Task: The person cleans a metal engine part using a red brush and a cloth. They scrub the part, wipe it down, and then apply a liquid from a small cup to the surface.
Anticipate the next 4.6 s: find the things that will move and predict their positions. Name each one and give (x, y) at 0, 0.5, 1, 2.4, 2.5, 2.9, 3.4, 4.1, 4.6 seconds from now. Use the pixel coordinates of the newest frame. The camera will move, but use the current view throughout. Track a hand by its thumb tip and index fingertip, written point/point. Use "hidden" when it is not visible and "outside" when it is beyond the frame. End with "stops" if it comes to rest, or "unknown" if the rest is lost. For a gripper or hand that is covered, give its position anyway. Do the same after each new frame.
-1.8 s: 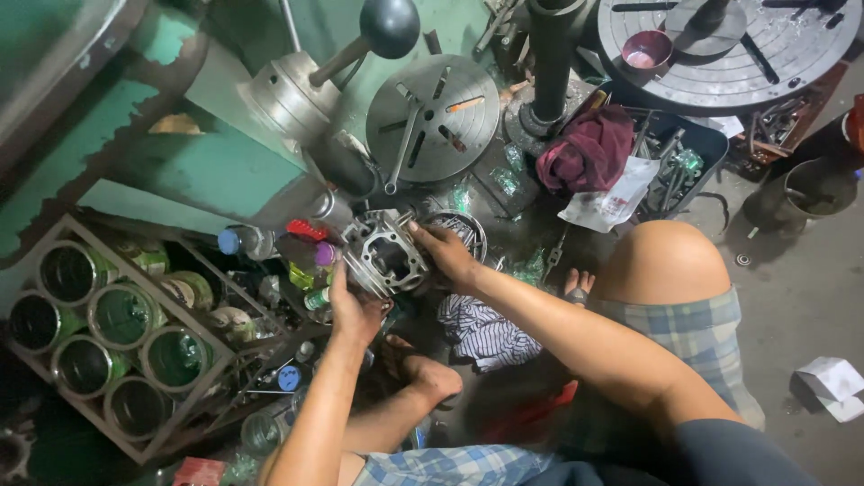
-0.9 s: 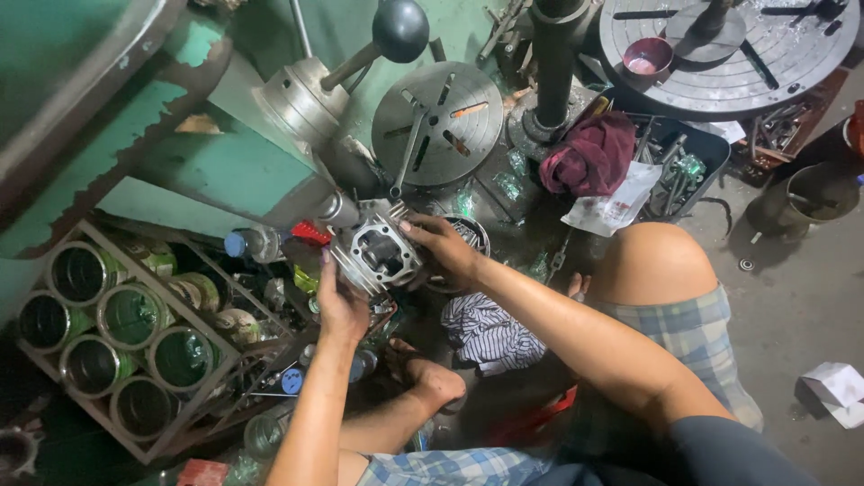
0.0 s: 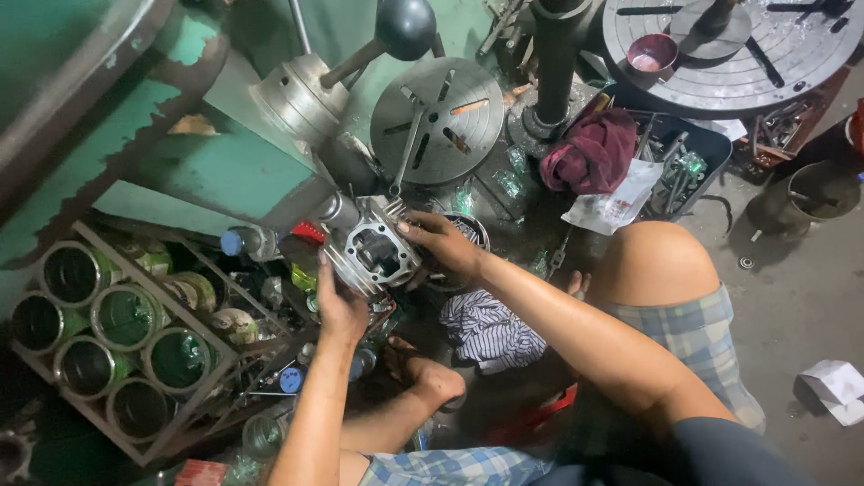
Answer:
finned aluminium cylinder head: (374, 247) (375, 248) (381, 249) (398, 257) (405, 259) (425, 296) (442, 377) (429, 328) (409, 308)
left hand: (323, 261)/(336, 240) (322, 256)/(340, 237) (327, 256)/(340, 236) (351, 258)/(366, 246) (365, 262)/(375, 253) (400, 286)/(415, 281) (376, 260)/(402, 251) (336, 311)/(365, 295) (375, 273)/(407, 259)
right hand: (404, 225)/(389, 223) (404, 227)/(390, 222) (409, 226)/(395, 224) (423, 242)/(414, 241) (425, 252)/(420, 246) (475, 284)/(473, 278) (495, 330)/(494, 319) (502, 226)/(494, 216) (499, 327)/(477, 318)

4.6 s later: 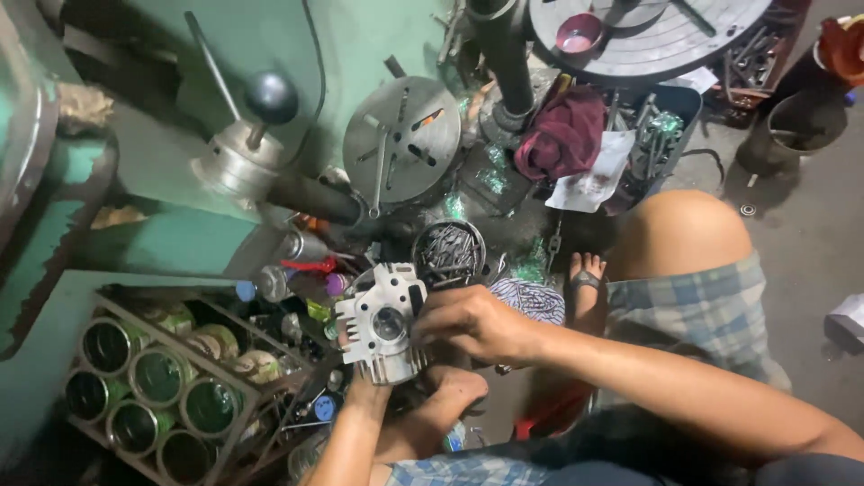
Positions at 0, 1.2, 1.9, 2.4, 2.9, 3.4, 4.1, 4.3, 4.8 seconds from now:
finned aluminium cylinder head: (385, 324) (404, 327) (406, 315) (483, 304) (502, 261) (493, 240) (509, 243) stops
metal chuck key: hidden hidden hidden hidden hidden hidden hidden (437, 254) (320, 274)
left hand: (346, 296)/(377, 276) (371, 324)/(397, 304) (378, 312)/(400, 291) (144, 308)/(141, 289) (137, 278)/(144, 237) (307, 225)/(285, 220) (304, 258)/(303, 230) (261, 265)/(285, 241) (296, 273)/(295, 238)
right hand: (443, 336)/(417, 332) (442, 330)/(415, 275) (451, 311)/(448, 261) (478, 313)/(496, 294) (493, 273)/(526, 252) (505, 240)/(507, 223) (466, 290)/(465, 287) (431, 256)/(436, 259) (326, 281)/(335, 260)

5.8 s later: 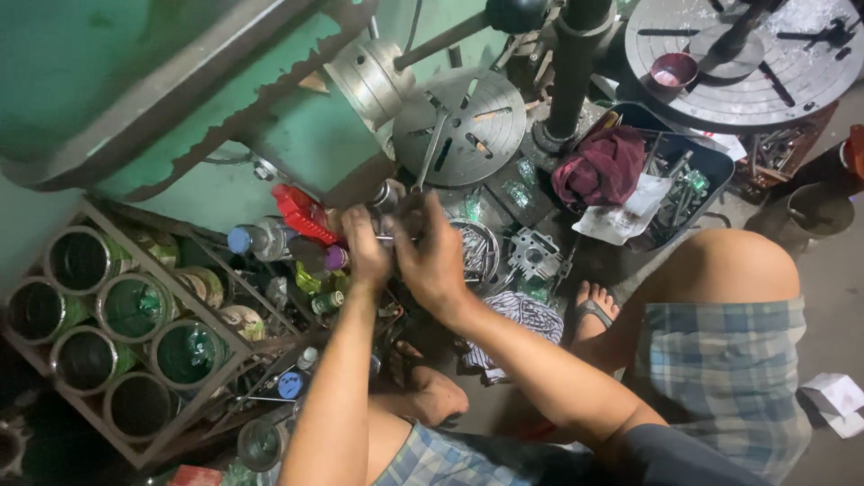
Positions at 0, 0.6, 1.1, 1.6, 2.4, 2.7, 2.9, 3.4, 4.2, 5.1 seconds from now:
metal chuck key: (389, 238) (408, 232) (398, 210) hidden hidden hidden hidden hidden hidden hidden
thin steel drill bit: hidden hidden hidden hidden (437, 170) (467, 150) (483, 129) (451, 188) (411, 213) (406, 215)
left hand: (358, 207)/(380, 200) (358, 206)/(378, 188) (367, 222)/(381, 207) (396, 221)/(400, 212) (396, 244)/(394, 251) (416, 244)/(419, 251) (426, 262)/(422, 265) (441, 296)/(434, 293) (421, 240)/(409, 233) (333, 217)/(284, 211)
right hand: (391, 224)/(406, 210) (474, 185)/(451, 190) (422, 185)/(421, 166) (406, 183)/(394, 165) (440, 184)/(418, 173) (470, 156)/(453, 149) (482, 142)/(469, 134) (448, 197)/(447, 198) (411, 220)/(407, 206) (416, 224)/(407, 217)

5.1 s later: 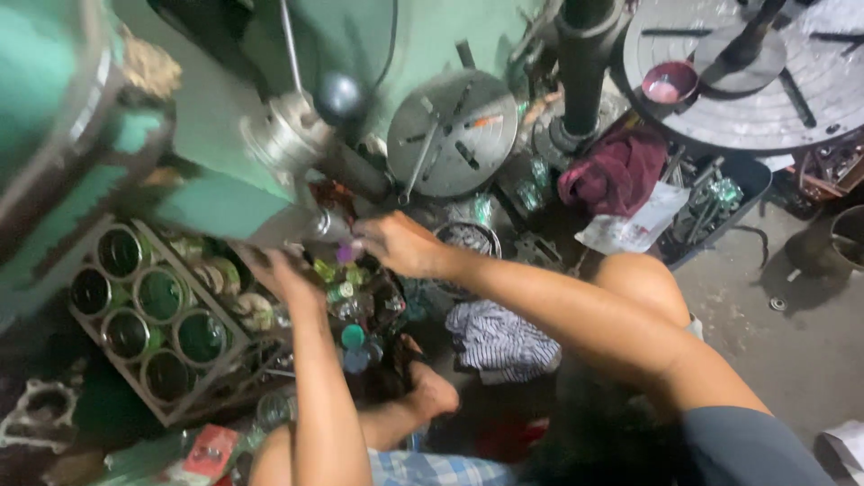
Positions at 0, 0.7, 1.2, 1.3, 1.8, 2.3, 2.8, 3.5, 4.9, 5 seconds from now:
left hand: (283, 237)/(247, 226) (291, 239)/(278, 233) (269, 248)/(306, 195) (238, 257)/(270, 213) (289, 244)/(273, 212) (335, 210)/(320, 208) (322, 221)/(307, 215) (368, 285)/(363, 280) (343, 260)/(355, 263) (341, 256)/(349, 267)
right hand: (361, 246)/(355, 237) (350, 246)/(348, 233) (355, 255)/(348, 234) (355, 256)/(350, 234) (352, 253)/(349, 231) (364, 248)/(359, 232) (365, 248)/(359, 231) (378, 284)/(353, 231) (328, 226)/(325, 198) (335, 209)/(329, 196)

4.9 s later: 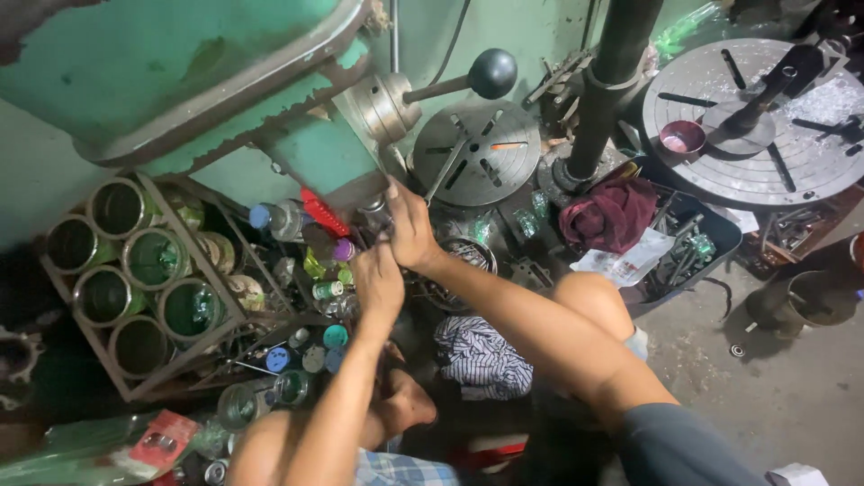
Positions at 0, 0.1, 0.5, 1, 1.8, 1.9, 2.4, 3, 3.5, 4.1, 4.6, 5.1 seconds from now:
finned aluminium cylinder head: (532, 273) (532, 273) (532, 273) (532, 273) (532, 273) (532, 273) hidden hidden hidden hidden (525, 272) (513, 292)
metal chuck key: hidden hidden (397, 256) hidden hidden hidden (437, 271) hidden hidden hidden hidden hidden
left hand: (386, 241)/(391, 248) (387, 236)/(387, 250) (429, 242)/(408, 250) (436, 244)/(398, 265) (415, 248)/(407, 262) (417, 258)/(417, 266) (445, 267)/(435, 278) (495, 293)/(488, 292) (497, 287)/(489, 278) (535, 285)/(529, 260) (498, 286)/(515, 225) (503, 320)/(505, 262)
right hand: (388, 203)/(384, 178) (396, 188)/(385, 178) (396, 189)/(386, 187) (400, 180)/(372, 185) (402, 191)/(391, 200) (407, 203)/(404, 211) (468, 212)/(475, 195) (517, 179)/(531, 173) (521, 177)/(537, 173) (510, 182)/(527, 177) (551, 157)/(568, 150) (553, 243)/(508, 264)

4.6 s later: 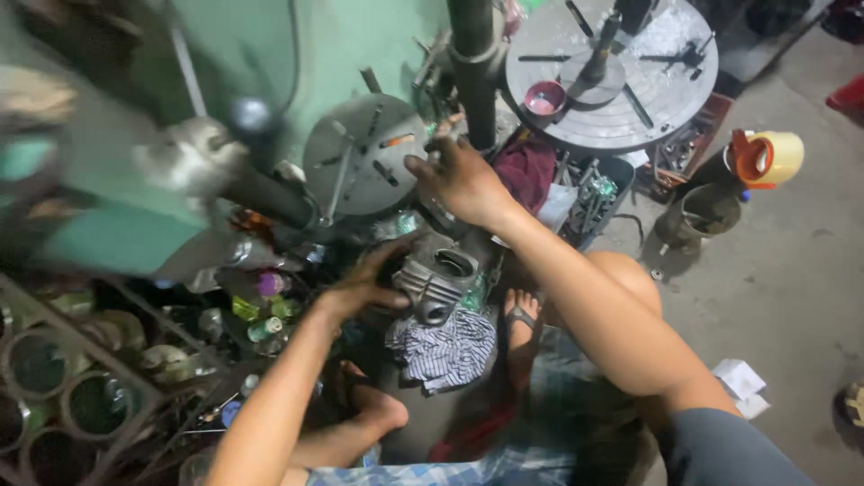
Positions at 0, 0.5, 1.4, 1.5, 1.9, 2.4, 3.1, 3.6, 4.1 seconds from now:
finned aluminium cylinder head: (437, 278) (424, 306) (412, 303) (384, 313) (361, 388) (377, 454) (396, 452) (329, 395) (346, 437)
left hand: (403, 304)/(412, 236) (394, 347)/(378, 291) (389, 377)/(324, 298) (392, 397)/(314, 292) (371, 437)/(333, 357) outside/(337, 442) outside/(356, 434) (334, 453)/(297, 398) (313, 450)/(305, 390)
right hand: (409, 169)/(433, 155) (440, 250)/(404, 281) (462, 289)/(433, 265) (445, 315)/(434, 266) (399, 410)/(375, 395) outside/(392, 473) outside/(415, 474) (540, 405)/(540, 394) (414, 448)/(382, 384)

